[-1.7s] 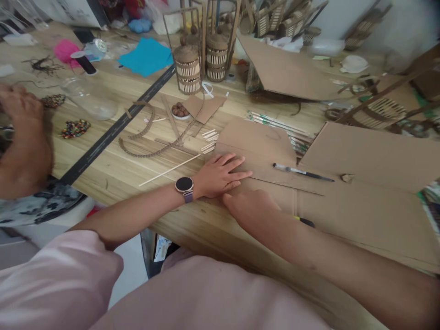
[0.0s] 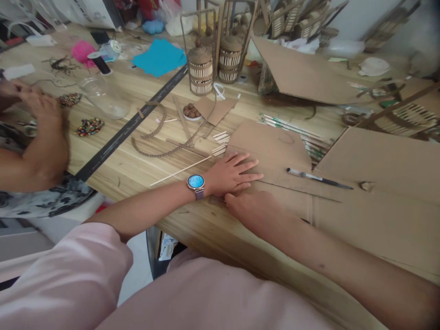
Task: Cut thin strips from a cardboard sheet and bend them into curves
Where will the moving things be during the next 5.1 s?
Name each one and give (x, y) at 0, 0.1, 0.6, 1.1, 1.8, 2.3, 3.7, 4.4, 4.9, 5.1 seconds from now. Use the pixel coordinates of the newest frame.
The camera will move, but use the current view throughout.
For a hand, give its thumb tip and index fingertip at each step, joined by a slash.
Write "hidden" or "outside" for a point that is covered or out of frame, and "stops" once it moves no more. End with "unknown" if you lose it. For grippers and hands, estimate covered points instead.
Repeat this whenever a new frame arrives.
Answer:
yellow and black utility knife: (305, 221) (305, 222) (318, 230) hidden hidden (301, 219) (304, 217) (312, 179) (358, 187) (358, 187)
large creased cardboard sheet: (330, 194) (329, 194) (328, 194) (332, 194) (327, 192) (328, 191) (329, 191) (325, 189) (319, 190) (323, 190)
left hand: (249, 186)/(261, 176) (249, 186)/(261, 177) (250, 186)/(261, 177) (249, 185)/(262, 177) (249, 186)/(262, 177) (249, 187)/(262, 177) (249, 185)/(262, 177) (248, 173)/(256, 167) (290, 245)/(294, 242) (306, 253)/(302, 256)
right hand: (242, 203)/(233, 201) (242, 204)/(233, 202) (260, 215)/(244, 212) unknown

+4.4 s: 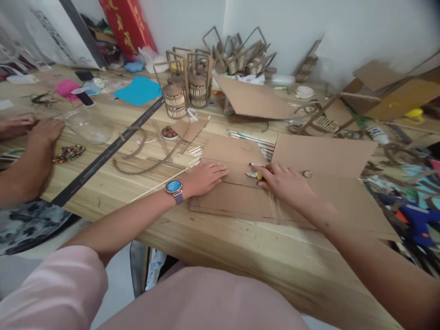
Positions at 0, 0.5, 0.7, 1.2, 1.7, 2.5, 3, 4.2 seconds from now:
yellow and black utility knife: (260, 175) (280, 174) stops
large creased cardboard sheet: (278, 183) (278, 186) (279, 185) (284, 194) (283, 192) (277, 192) (277, 192) (272, 185)
left hand: (221, 179)/(228, 173) (253, 232)/(259, 230) (267, 236)/(267, 242) (261, 209)/(253, 219) (258, 209)/(248, 225) (277, 218)/(269, 230) (278, 217)/(268, 233) (274, 226)/(279, 209)
right hand: (262, 180)/(258, 169) (308, 226)/(300, 215) (323, 226)/(304, 222) (322, 251)/(308, 240) (317, 228)/(304, 244) (297, 228)/(284, 238) (280, 223)/(274, 232) (288, 220)/(292, 233)

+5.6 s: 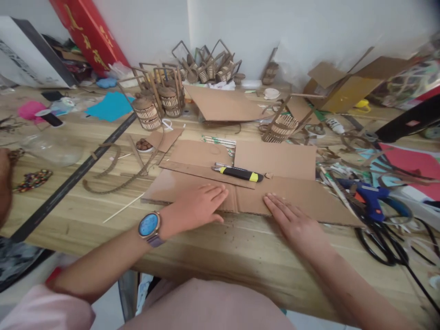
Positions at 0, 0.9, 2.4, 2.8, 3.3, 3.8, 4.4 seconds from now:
yellow and black utility knife: (239, 173) (239, 173) (250, 177) (345, 242) (333, 253) (324, 253) (309, 258)
large creased cardboard sheet: (242, 184) (238, 185) (229, 185) (227, 186) stops
left hand: (225, 220)/(228, 193) (164, 205)/(183, 195) (165, 213)/(176, 205) (181, 209)/(183, 205) (188, 210)/(189, 206) stops
right hand: (281, 216)/(265, 198) (276, 224)/(262, 208) (262, 183)/(257, 186) (341, 260)/(328, 245) (333, 261)/(316, 260) (321, 252)/(305, 255) (309, 260)/(294, 257)

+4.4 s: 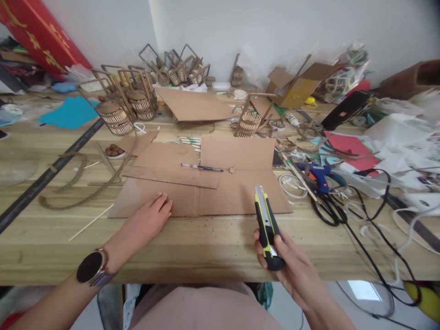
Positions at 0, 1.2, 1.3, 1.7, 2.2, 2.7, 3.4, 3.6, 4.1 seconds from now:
yellow and black utility knife: (267, 228) (261, 223) (261, 223) (260, 227) (261, 222) (315, 228) (321, 223) (322, 222) (318, 222)
left hand: (168, 211)/(170, 205) (167, 212)/(172, 206) (167, 212)/(171, 206) (168, 212)/(171, 206) (168, 213)/(170, 205) (172, 206)/(169, 207) (254, 219)/(263, 202) stops
right hand: (271, 232)/(262, 233) (268, 232)/(260, 239) (267, 230)/(259, 238) (261, 232)/(253, 231) (264, 228)/(258, 236) (316, 230)/(305, 226) unknown

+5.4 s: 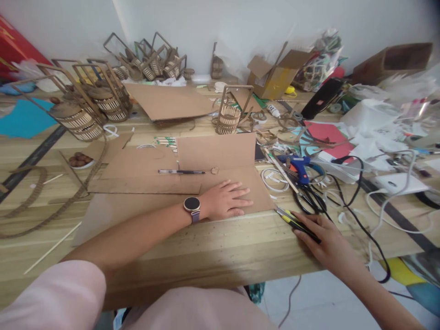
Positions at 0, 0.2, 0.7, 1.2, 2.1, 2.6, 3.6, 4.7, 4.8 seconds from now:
yellow and black utility knife: (298, 225) (295, 223) (289, 228) (287, 224) (277, 217) (268, 218) (258, 222) (234, 228) (232, 227)
left hand: (243, 214)/(251, 203) (244, 213)/(251, 202) (242, 210)/(248, 198) (212, 216)/(222, 205) (216, 211)/(225, 201) (217, 211)/(226, 201) (182, 220)/(196, 209) (190, 216)/(201, 205) (186, 215)/(198, 203)
right hand: (295, 226)/(288, 213) (296, 228)/(288, 214) (288, 229)/(284, 215) (286, 228)/(283, 213) (274, 220)/(273, 206) (268, 225)/(265, 210) (259, 228)/(256, 212) (235, 236)/(233, 218) (232, 234)/(232, 217)

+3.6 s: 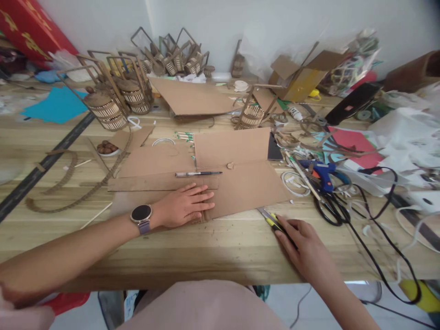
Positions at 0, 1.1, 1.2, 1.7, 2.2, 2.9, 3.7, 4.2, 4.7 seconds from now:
yellow and black utility knife: (276, 225) (252, 228) (251, 228) (244, 230) (239, 226) (235, 229) (242, 227) (238, 227) (239, 226)
left hand: (201, 215)/(214, 206) (209, 211)/(219, 202) (206, 210)/(217, 200) (185, 211)/(198, 202) (186, 210)/(199, 201) (187, 210)/(199, 200) (170, 221)/(184, 205) (172, 216)/(184, 203) (172, 214)/(185, 203)
right hand: (278, 232)/(274, 216) (254, 237)/(251, 219) (251, 234)/(250, 217) (245, 236)/(245, 218) (240, 235)/(241, 217) (235, 237)/(234, 218) (243, 236)/(242, 218) stops

